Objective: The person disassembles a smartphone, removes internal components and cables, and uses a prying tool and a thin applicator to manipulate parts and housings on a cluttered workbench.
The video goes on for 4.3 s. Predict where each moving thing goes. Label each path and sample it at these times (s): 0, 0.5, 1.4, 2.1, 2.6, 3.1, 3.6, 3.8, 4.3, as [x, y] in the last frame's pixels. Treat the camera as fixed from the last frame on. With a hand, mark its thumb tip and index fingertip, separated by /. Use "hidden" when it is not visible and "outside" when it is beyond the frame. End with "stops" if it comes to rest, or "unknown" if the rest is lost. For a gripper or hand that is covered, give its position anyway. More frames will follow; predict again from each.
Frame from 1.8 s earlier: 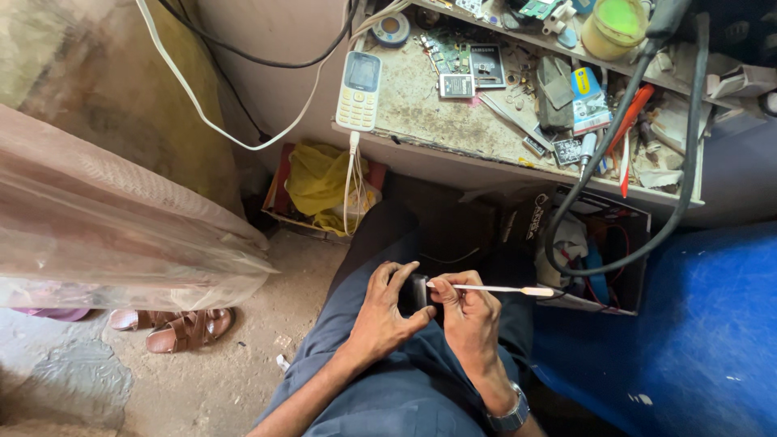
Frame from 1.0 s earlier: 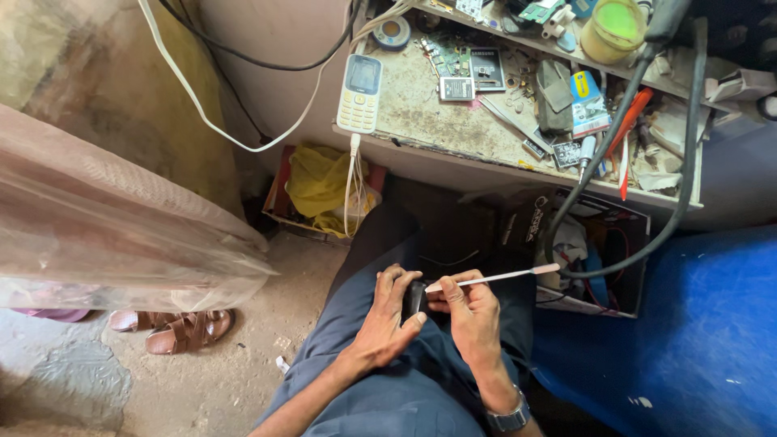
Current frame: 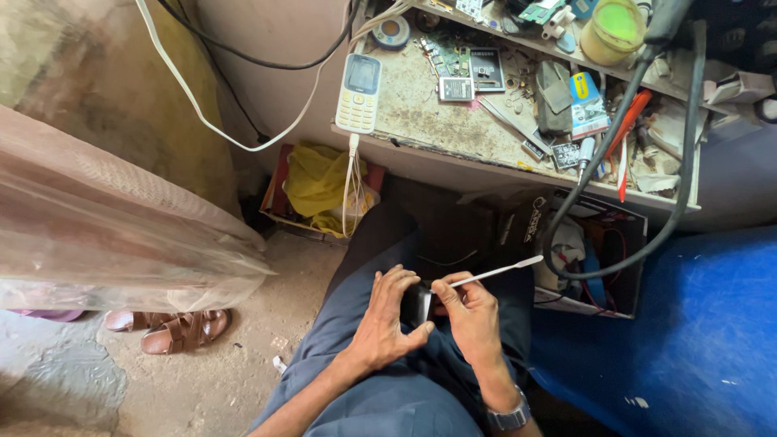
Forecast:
black Lenovo smartphone body: [416, 306] [417, 320] [392, 269] [397, 263] stops
thin metal prying tool: [486, 274] [477, 287] [461, 286] [461, 282] [460, 276] [458, 257] [461, 260] [453, 257] [452, 247]
left hand: [429, 330]/[415, 278] [426, 349]/[382, 271] [406, 312]/[380, 229] [405, 305]/[393, 232] [405, 303]/[391, 232] [403, 302]/[390, 228] stops
right hand: [436, 285]/[437, 286] [434, 297]/[430, 300] [411, 283]/[412, 277] [414, 278]/[414, 273] [416, 268]/[415, 265] [415, 257]/[411, 259] [417, 254]/[415, 255] [408, 251]/[409, 251] [408, 247]/[405, 250]

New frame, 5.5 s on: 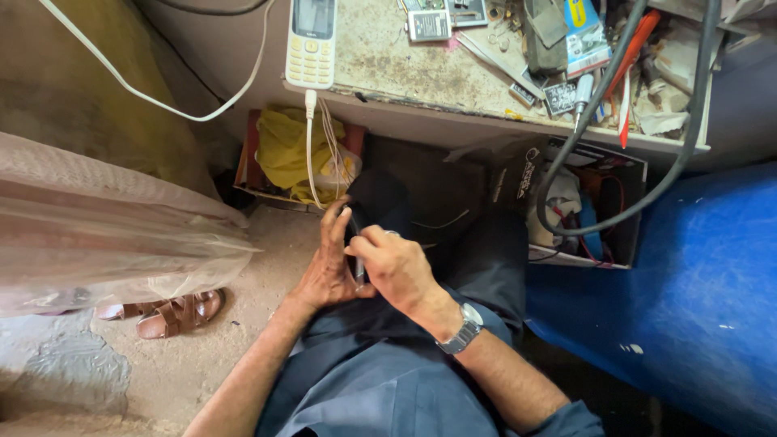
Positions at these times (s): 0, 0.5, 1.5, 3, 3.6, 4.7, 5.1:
black Lenovo smartphone body: [356, 243] [388, 246] [389, 245] [446, 242] [449, 242] [434, 247] [435, 249]
dark Lenovo back cover: hidden hidden hidden [348, 261] [356, 272] [360, 273] [362, 274]
thin metal prying tool: hidden [460, 222] [467, 237] hidden hidden [494, 287] [499, 284]
left hand: [377, 288]/[346, 210] [397, 285]/[380, 202] [398, 285]/[377, 199] [323, 304]/[342, 203] [356, 323]/[347, 210] [367, 324]/[351, 216] [368, 326]/[350, 216]
right hand: [357, 254]/[356, 250] [412, 219]/[409, 220] [422, 215]/[413, 208] [483, 244]/[428, 228] [483, 242]/[430, 227] [446, 261]/[424, 250] [448, 261]/[427, 251]

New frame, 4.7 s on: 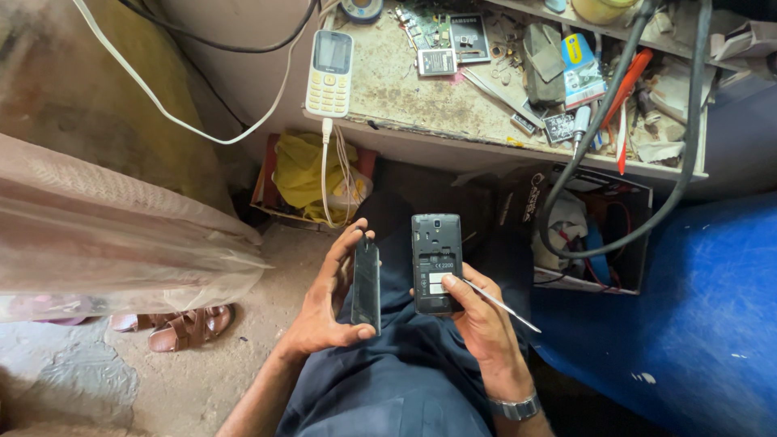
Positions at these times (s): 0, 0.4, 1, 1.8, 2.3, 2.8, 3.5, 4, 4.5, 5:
black Lenovo smartphone body: [437, 262] [438, 264] [450, 262] [450, 264] [448, 260] [448, 260] [447, 260] [446, 262] [453, 260] [462, 262]
dark Lenovo back cover: [365, 285] [367, 286] [365, 288] [367, 287] [368, 286] [368, 287] [367, 287] [367, 289] [374, 264] [390, 193]
thin metal prying tool: [495, 302] [500, 299] [487, 287] [485, 286] [474, 286] [474, 286] [474, 287] [474, 288] [483, 287] [504, 294]
right hand: [448, 275]/[428, 265] [451, 276]/[430, 266] [469, 276]/[439, 258] [467, 276]/[437, 260] [460, 279]/[426, 262] [460, 277]/[425, 262] [459, 279]/[426, 262] [458, 280]/[426, 265] [467, 277]/[435, 262] [477, 276]/[451, 262]

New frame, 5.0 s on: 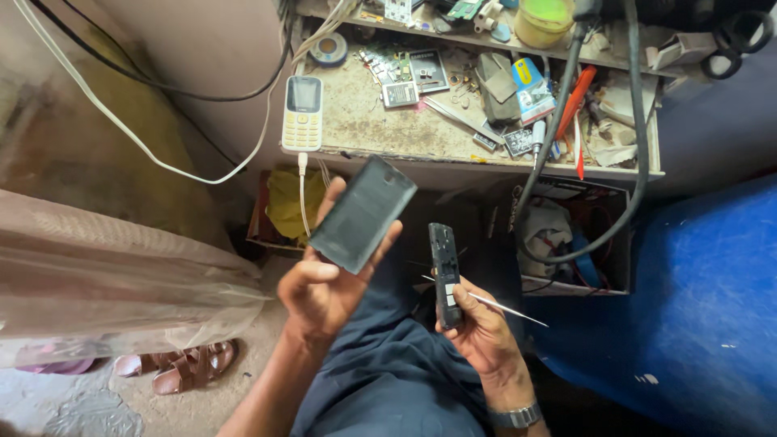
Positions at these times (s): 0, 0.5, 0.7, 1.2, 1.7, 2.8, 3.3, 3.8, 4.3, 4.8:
black Lenovo smartphone body: [446, 274] [444, 277] [445, 276] [438, 272] [431, 275] [423, 271] [426, 275] [424, 286] [401, 264] [384, 180]
dark Lenovo back cover: [363, 215] [356, 195] [377, 210] [365, 245] [404, 261] [423, 269] [425, 272] [424, 286] [401, 264] [384, 180]
thin metal prying tool: [488, 302] [497, 319] [497, 320] [495, 325] [484, 328] [490, 329] [503, 331] [484, 334] [479, 322] [520, 287]
left hand: [326, 265]/[341, 180] [347, 215]/[373, 213] [372, 238]/[374, 204] [361, 278]/[358, 236] [398, 299]/[405, 258] [436, 328]/[432, 269] [439, 337]/[435, 283] [405, 296]/[390, 256] [385, 262]/[391, 255] [373, 184]/[370, 163]
right hand: [460, 287]/[435, 276] [456, 291]/[436, 276] [457, 289]/[437, 276] [458, 290]/[432, 273] [447, 295]/[427, 274] [444, 287]/[421, 276] [460, 298]/[429, 284] [442, 309]/[419, 287] [445, 294]/[436, 269] [483, 260]/[466, 237]

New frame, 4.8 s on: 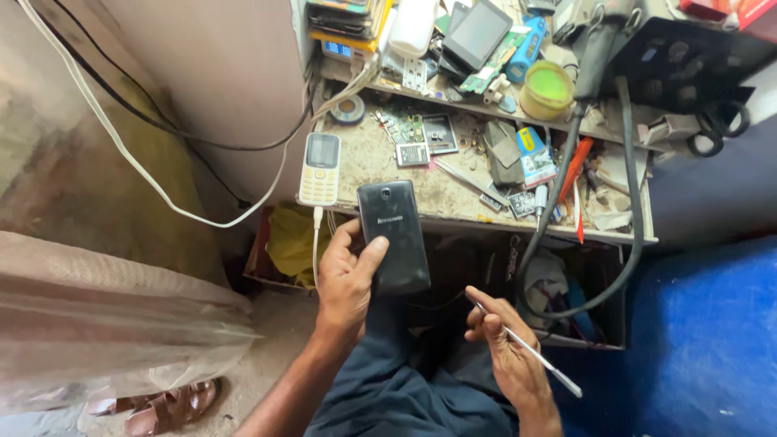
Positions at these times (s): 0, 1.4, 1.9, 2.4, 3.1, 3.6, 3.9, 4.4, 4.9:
black Lenovo smartphone body: [395, 237] [382, 170] [375, 169] stops
dark Lenovo back cover: [395, 237] [382, 170] [375, 169] stops
thin metal prying tool: [524, 346] [477, 149] [491, 178] stops
black smartphone with scuffed back: [477, 33] [477, 33] [477, 33] [486, 24] [467, 163] [428, 293] [414, 305] stops
left hand: [384, 240]/[380, 217] [385, 187]/[378, 157] [446, 106]/[442, 88] [465, 44]/[453, 10] [455, 193]/[447, 175] [438, 315]/[433, 277] [389, 284]/[447, 288] [386, 285]/[440, 280] [386, 285]/[429, 272]
right hand: [489, 319]/[470, 291] [476, 176]/[476, 162] [471, 317]/[472, 315] [477, 344]/[479, 338] [478, 335]/[475, 325] [434, 358]/[450, 324] [420, 380]/[439, 349] [430, 374]/[447, 351] [433, 368]/[447, 347]

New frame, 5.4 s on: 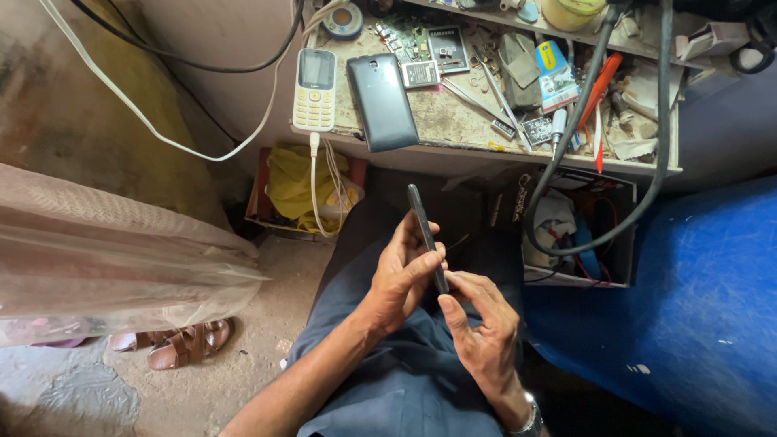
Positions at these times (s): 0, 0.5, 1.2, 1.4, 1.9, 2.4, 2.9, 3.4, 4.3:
black smartphone with scuffed back: [427, 239] [422, 238] [428, 240] [427, 237] [424, 238] [427, 241] [429, 239] [438, 257] [444, 276]
left hand: [436, 257]/[430, 215] [451, 259]/[392, 201] [444, 268]/[420, 208] [447, 265]/[412, 204] [454, 266]/[398, 201] [452, 275]/[400, 199] [450, 286]/[406, 197] [441, 304]/[416, 209] [432, 321]/[426, 228]
right hand: [440, 296]/[447, 271] [459, 292]/[445, 274] [450, 303]/[455, 277] [451, 296]/[456, 270] [454, 296]/[453, 266] [456, 299]/[459, 264] [457, 300]/[478, 259] [468, 283]/[470, 250] [477, 276]/[470, 255]

